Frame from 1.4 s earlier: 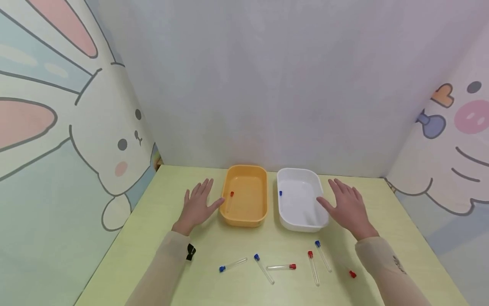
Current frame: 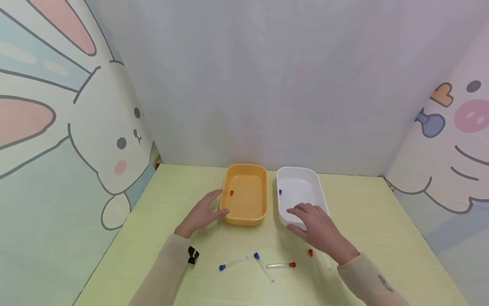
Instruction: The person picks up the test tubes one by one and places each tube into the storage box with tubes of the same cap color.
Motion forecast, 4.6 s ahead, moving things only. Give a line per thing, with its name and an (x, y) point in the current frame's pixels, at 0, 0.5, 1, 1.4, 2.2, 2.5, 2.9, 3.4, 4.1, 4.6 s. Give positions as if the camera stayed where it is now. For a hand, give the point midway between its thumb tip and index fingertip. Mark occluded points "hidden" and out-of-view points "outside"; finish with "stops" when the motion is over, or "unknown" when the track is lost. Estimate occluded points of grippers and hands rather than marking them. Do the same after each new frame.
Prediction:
clear test tube with red cap: (281, 265) (281, 265) (281, 265) (281, 265) (282, 265) (282, 263) (283, 251) (286, 238) (287, 223) (291, 213)
right hand: (289, 223) (289, 248) (288, 260) (288, 269) (289, 272) (290, 268) (291, 257) (294, 245) (293, 228) (297, 216)

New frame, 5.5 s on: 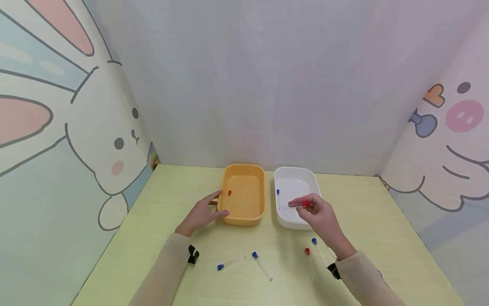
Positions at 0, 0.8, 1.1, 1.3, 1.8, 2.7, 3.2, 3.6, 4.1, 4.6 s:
clear test tube with red cap: (294, 207) (296, 206) (296, 202) (296, 200) (293, 201) (277, 188) (268, 187) (258, 185) (247, 187) (239, 189)
right hand: (297, 208) (298, 200) (298, 200) (296, 201) (292, 203) (276, 191) (266, 190) (256, 188) (245, 189) (237, 191)

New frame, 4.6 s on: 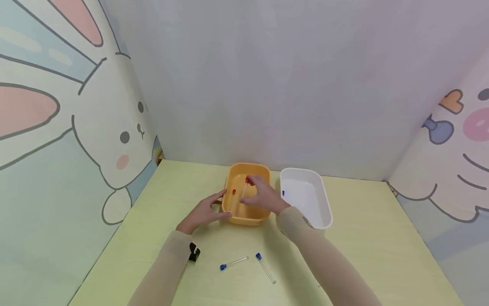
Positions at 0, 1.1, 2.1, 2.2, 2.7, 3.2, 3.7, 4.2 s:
clear test tube with red cap: (245, 189) (238, 199) stops
right hand: (243, 191) (236, 200) (234, 202) (234, 202) (233, 201) (232, 200) (237, 196) (254, 187)

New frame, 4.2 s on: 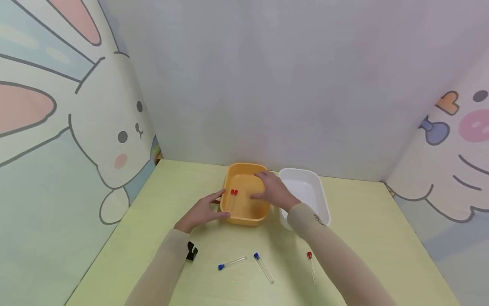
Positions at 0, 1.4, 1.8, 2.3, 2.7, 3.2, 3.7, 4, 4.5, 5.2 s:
clear test tube with red cap: (312, 268) (312, 268) (312, 268) (312, 268) (312, 269) (312, 268) (298, 261) (284, 256) (267, 233) (259, 199)
right hand: (252, 187) (311, 245) (314, 262) (315, 271) (312, 273) (311, 272) (298, 266) (284, 261) (265, 237) (257, 202)

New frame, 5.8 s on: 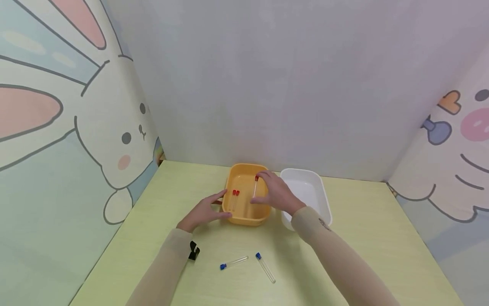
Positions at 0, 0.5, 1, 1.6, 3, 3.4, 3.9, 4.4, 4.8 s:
clear test tube with red cap: (255, 187) (248, 191) (242, 196) (237, 201) stops
right hand: (253, 192) (246, 195) (240, 198) (235, 203) (241, 194) (259, 188) (291, 195) (323, 217) (339, 237)

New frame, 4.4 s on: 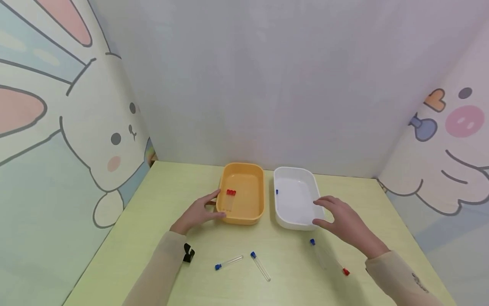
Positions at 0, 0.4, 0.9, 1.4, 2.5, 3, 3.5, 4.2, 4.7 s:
clear test tube with red cap: (337, 262) (337, 262) (337, 262) (336, 261) (290, 254) (289, 254) (288, 254) (288, 253) (286, 249)
right hand: (317, 215) (333, 234) (334, 256) (334, 264) (292, 257) (289, 260) (292, 249) (286, 259) (287, 256)

